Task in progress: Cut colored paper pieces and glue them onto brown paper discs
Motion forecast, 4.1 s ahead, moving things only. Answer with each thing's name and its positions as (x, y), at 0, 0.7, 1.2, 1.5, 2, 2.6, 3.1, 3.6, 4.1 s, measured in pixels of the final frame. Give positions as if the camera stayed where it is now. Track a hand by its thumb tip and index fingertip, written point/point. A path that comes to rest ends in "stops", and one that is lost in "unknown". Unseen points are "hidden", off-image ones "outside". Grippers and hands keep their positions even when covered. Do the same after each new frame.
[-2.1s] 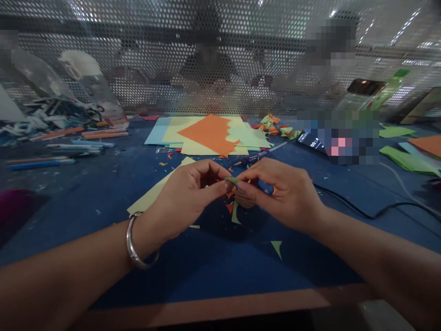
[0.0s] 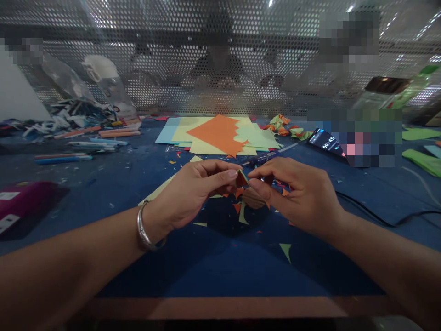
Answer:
right hand: (256, 183)/(253, 181) (256, 182)/(252, 184) (256, 182)/(253, 186) (256, 183)/(252, 185) (257, 182)/(253, 186) (256, 182)/(253, 187) (254, 184)/(252, 191) stops

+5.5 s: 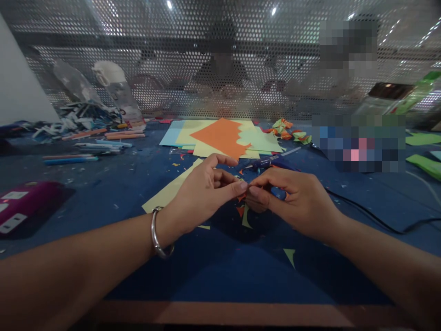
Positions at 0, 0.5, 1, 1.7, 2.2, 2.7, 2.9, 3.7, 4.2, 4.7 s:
left hand: (255, 184)/(239, 166) (253, 186)/(241, 164) (253, 196)/(247, 165) (254, 208)/(254, 164) (245, 193)/(255, 187) (240, 190)/(246, 175) (243, 192)/(249, 172) (245, 185)/(241, 167) (246, 191)/(244, 171) (244, 194)/(239, 172)
right hand: (255, 190)/(254, 198) (258, 188)/(254, 195) (261, 187)/(254, 187) (264, 185)/(259, 186) (268, 184)/(263, 187) (265, 184)/(264, 188) (263, 186)/(263, 193) (264, 188)/(263, 196) (261, 190)/(259, 196) (255, 194)/(254, 200)

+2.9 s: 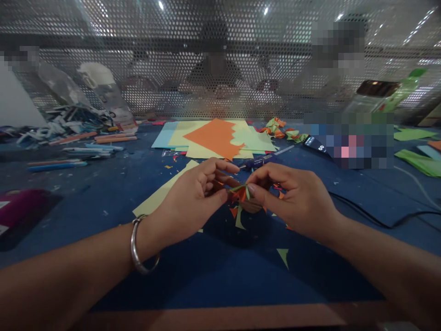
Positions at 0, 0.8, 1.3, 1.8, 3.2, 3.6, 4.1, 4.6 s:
small green and orange paper piece: (242, 191) (242, 192) (239, 193) (234, 195) (225, 183) (225, 187) (227, 193) (228, 193)
blue hot glue gun: (260, 163) (260, 163) (260, 163) (260, 163) (269, 152) (264, 154) stops
left hand: (235, 194)/(240, 172) (236, 186)/(232, 168) (238, 192)/(235, 172) (236, 196)/(230, 173) (224, 183)/(218, 181) (224, 187)/(222, 185) (225, 189)/(225, 188) (224, 191)/(225, 189)
right hand: (255, 187)/(255, 194) (255, 189)/(255, 197) (253, 191)/(250, 197) (247, 195)/(247, 201) (277, 162)/(285, 152) (275, 165)/(282, 154) (275, 167)/(281, 160) (276, 167)/(282, 162)

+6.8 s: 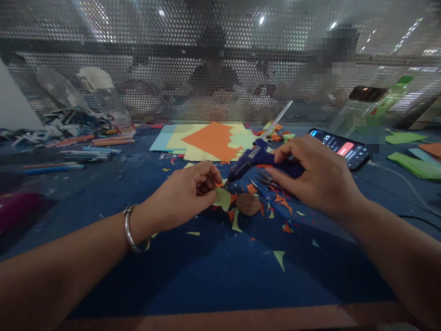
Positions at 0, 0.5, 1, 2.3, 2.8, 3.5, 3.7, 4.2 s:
small green and orange paper piece: (223, 198) (221, 180) (226, 182) (232, 188) (234, 187) (231, 196) (230, 198) (229, 203)
blue hot glue gun: (259, 156) (268, 158) (264, 169) stops
left hand: (220, 193)/(222, 187) (223, 179)/(219, 174) (228, 182)/(221, 182) (238, 193)/(222, 185) (239, 193)/(216, 188) (226, 198)/(213, 210) (228, 199)/(234, 188) (221, 207)/(234, 206)
right hand: (274, 168)/(281, 165) (277, 165)/(288, 161) (253, 182)/(259, 177) (244, 189)/(246, 202) (243, 194)/(247, 203) (239, 201)/(244, 209) (240, 205)/(242, 211) (240, 210)/(240, 213)

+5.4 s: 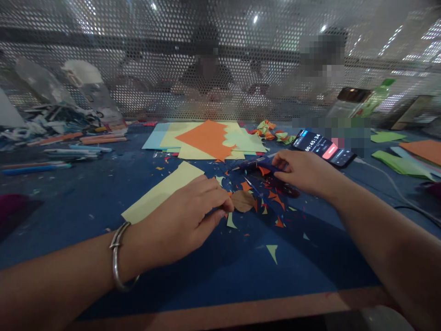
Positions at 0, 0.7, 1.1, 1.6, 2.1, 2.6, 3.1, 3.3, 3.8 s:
small green and orange paper piece: (228, 206) (228, 211) (228, 214) (235, 221) (237, 222) (232, 200) (215, 203) stops
blue hot glue gun: (263, 164) (260, 162) (250, 165) stops
left hand: (224, 209)/(231, 216) (222, 213)/(234, 222) (214, 212)/(237, 210) (236, 227)/(242, 216) (227, 217)/(238, 225) (220, 199)/(229, 203) (210, 199)/(211, 206) (209, 201)/(210, 212) (199, 167)/(208, 164)
right hand: (281, 173)/(277, 167) (272, 166)/(275, 167) (270, 165)/(274, 168) (262, 170)/(263, 174) (254, 180)/(256, 184) (251, 182)/(255, 186) (253, 185)/(255, 189) (254, 188)/(253, 192) (246, 209)/(244, 193)

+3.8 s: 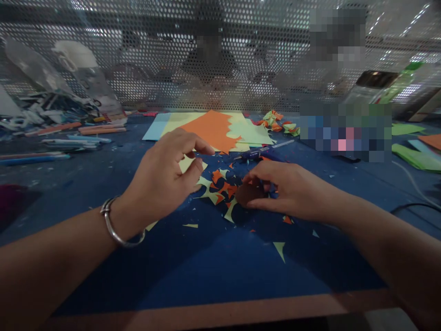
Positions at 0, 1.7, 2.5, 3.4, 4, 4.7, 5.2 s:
brown paper disc: (248, 194) (245, 185) stops
pale yellow paper strip: (185, 165) (185, 165) (165, 198) (166, 172) (159, 173) (202, 210) (200, 220)
red-handled scissors: (291, 182) (291, 182) (291, 182) (291, 182) (273, 179) (275, 174) hidden
left hand: (201, 159)/(211, 156) (198, 165)/(203, 164) (201, 162)/(202, 163) (187, 137)/(181, 141) (194, 127)/(193, 128) (241, 180)/(234, 180) (238, 183)/(235, 175)
right hand: (251, 204)/(249, 187) (256, 183)/(258, 188) (251, 187)/(252, 187) (276, 171)/(282, 175) (284, 181)/(287, 183) (277, 173)/(280, 177) (259, 167)/(264, 171)

